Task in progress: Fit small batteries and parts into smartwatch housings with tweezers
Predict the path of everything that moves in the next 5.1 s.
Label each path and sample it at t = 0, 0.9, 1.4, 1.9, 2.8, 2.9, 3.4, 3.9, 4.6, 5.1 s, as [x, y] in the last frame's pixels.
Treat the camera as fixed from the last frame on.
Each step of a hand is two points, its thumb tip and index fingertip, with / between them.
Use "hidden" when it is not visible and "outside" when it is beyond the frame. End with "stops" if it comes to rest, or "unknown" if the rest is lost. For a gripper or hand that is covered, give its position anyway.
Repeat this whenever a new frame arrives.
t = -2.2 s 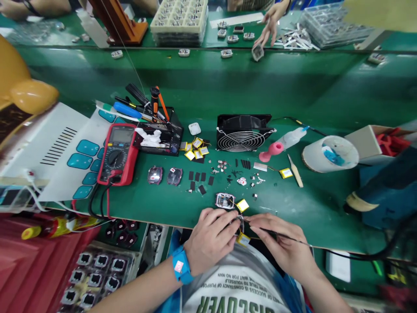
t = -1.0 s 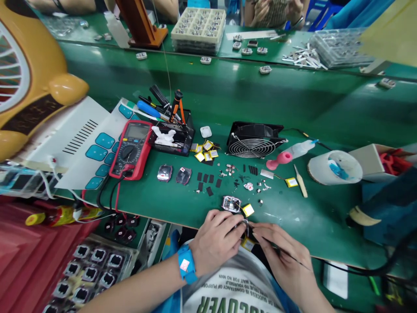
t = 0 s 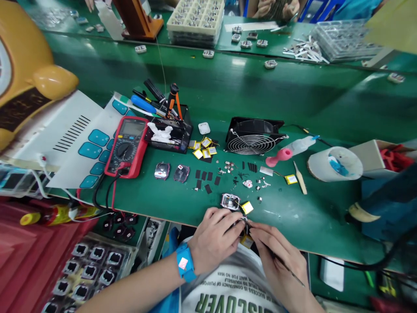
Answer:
black tweezers: [277, 257] [281, 237] [282, 239] [284, 241] [285, 248] [286, 247] [287, 247] [276, 245] [277, 253] [285, 242]
right hand: [255, 236]/[243, 235] [256, 225]/[251, 231] [258, 225]/[249, 230] [261, 228]/[254, 233] [264, 232]/[255, 235] [266, 231]/[256, 234] [264, 231]/[257, 236] [256, 232]/[249, 233] [255, 235]/[246, 232] [262, 229]/[255, 235]

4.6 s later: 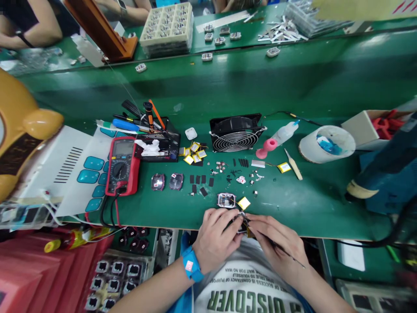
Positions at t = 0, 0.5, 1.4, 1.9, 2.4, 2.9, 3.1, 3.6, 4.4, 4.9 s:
purple smartwatch housing with wired yellow battery: [242, 223] [240, 223] [235, 220] [239, 225] [244, 228] [245, 235] [244, 234] [247, 236] [254, 234] [258, 241]
black tweezers: [276, 245] [282, 232] [288, 198] [294, 207] stops
left hand: [240, 231]/[243, 218] [235, 226]/[242, 222] [226, 226]/[231, 229] [229, 228]/[237, 232] [245, 237]/[239, 207] [248, 237]/[244, 217] [246, 240]/[246, 222] [251, 237]/[246, 232] [258, 237]/[253, 224] [268, 248]/[257, 230]
right hand: [254, 230]/[242, 229] [259, 224]/[252, 230] [289, 206]/[293, 214] [256, 230]/[241, 233] [259, 232]/[254, 236] [264, 246]/[252, 249] [260, 249]/[245, 247] [255, 251]/[243, 250] [255, 239]/[257, 247] [262, 239]/[265, 237]

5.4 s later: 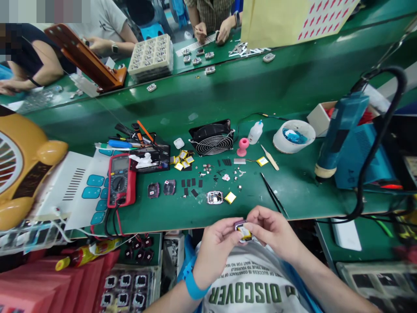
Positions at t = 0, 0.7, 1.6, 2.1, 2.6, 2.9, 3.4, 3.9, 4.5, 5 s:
purple smartwatch housing with wired yellow battery: [242, 229] [222, 218] [219, 215] [217, 214] [219, 216] [220, 224] [243, 239] [230, 212] [232, 213] [235, 215]
black tweezers: [274, 195] [274, 195] [274, 195] [274, 195] [274, 195] [274, 195] [274, 195] [271, 189] [290, 204] [272, 248]
left hand: [250, 232]/[245, 224] [218, 218]/[227, 210] [218, 212]/[220, 217] [211, 218]/[221, 217] [212, 216]/[221, 214] [213, 226]/[212, 214] [221, 228]/[235, 227] [226, 211]/[229, 207] [224, 216]/[227, 222] [229, 217]/[228, 227]
right hand: [234, 228]/[248, 229] [245, 214]/[236, 218] [225, 229]/[217, 232] [234, 230]/[223, 239] [235, 232]/[224, 238] [243, 234]/[243, 230] [257, 243]/[249, 238] [263, 198]/[261, 197] [270, 201]/[263, 204] [247, 234]/[239, 236]

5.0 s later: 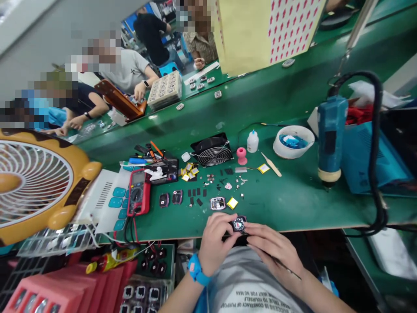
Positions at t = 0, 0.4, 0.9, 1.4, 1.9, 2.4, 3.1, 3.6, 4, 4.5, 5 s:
black tweezers: [275, 259] [268, 252] [272, 246] [273, 247] [272, 248] [274, 247] [273, 242] [273, 238] [270, 229] [272, 233] [275, 223]
left hand: [233, 227]/[233, 237] [234, 227]/[234, 237] [232, 226]/[233, 235] [233, 227]/[233, 236] [232, 227]/[239, 230] [234, 228]/[240, 231] [235, 230]/[240, 230] [235, 230]/[241, 231] [234, 229]/[239, 233] [234, 228]/[236, 237] [234, 229]/[236, 235]
right hand: [252, 245]/[240, 245] [252, 248]/[241, 237] [248, 234]/[241, 236] [248, 235]/[242, 237] [249, 236]/[240, 235] [250, 236]/[242, 236] [253, 233]/[241, 233] [251, 231]/[243, 233] [246, 226]/[241, 230] [247, 232]/[241, 235] [249, 222]/[247, 228]

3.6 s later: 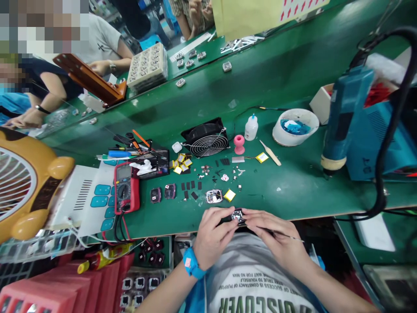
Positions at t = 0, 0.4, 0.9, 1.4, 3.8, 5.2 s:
purple smartwatch housing with wired yellow battery: [238, 217] [238, 216] [238, 216] [237, 217] hidden [171, 95]
open smartwatch housing with wired yellow battery: [214, 197] [214, 197] [214, 197] [214, 197] [214, 197] [225, 213]
black tweezers: [274, 231] [270, 222] [273, 226] [277, 216] [281, 191] [285, 185]
left hand: [233, 222]/[239, 223] [232, 221]/[237, 226] [232, 220]/[234, 229] [232, 221]/[233, 227] [169, 11]/[161, 14] [221, 218]/[228, 205]
right hand: [249, 224]/[242, 228] [245, 219]/[240, 225] [246, 226]/[240, 230] [249, 216]/[247, 222] [263, 183]/[254, 189] [239, 207]/[229, 204]

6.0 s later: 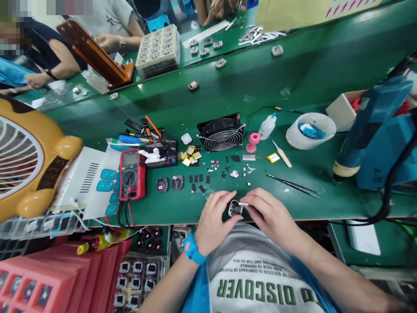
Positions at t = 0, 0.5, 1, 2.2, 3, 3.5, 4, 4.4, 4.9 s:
open smartwatch housing with wired yellow battery: [236, 209] [237, 209] [236, 209] [236, 209] [234, 203] [225, 198] [239, 208] stops
left hand: [241, 215]/[239, 192] [230, 204]/[231, 210] [224, 204]/[231, 207] [225, 199]/[229, 203] [219, 203]/[225, 204] [208, 205]/[231, 195] [229, 209]/[239, 205] [232, 211]/[237, 206] [235, 200]/[242, 203]
right hand: [246, 204]/[234, 207] [242, 207]/[234, 209] [237, 203]/[232, 210] [239, 212]/[233, 213] [241, 209]/[235, 216] [232, 207]/[221, 204] [265, 190]/[253, 196] [255, 182]/[247, 189] [243, 199]/[239, 211]

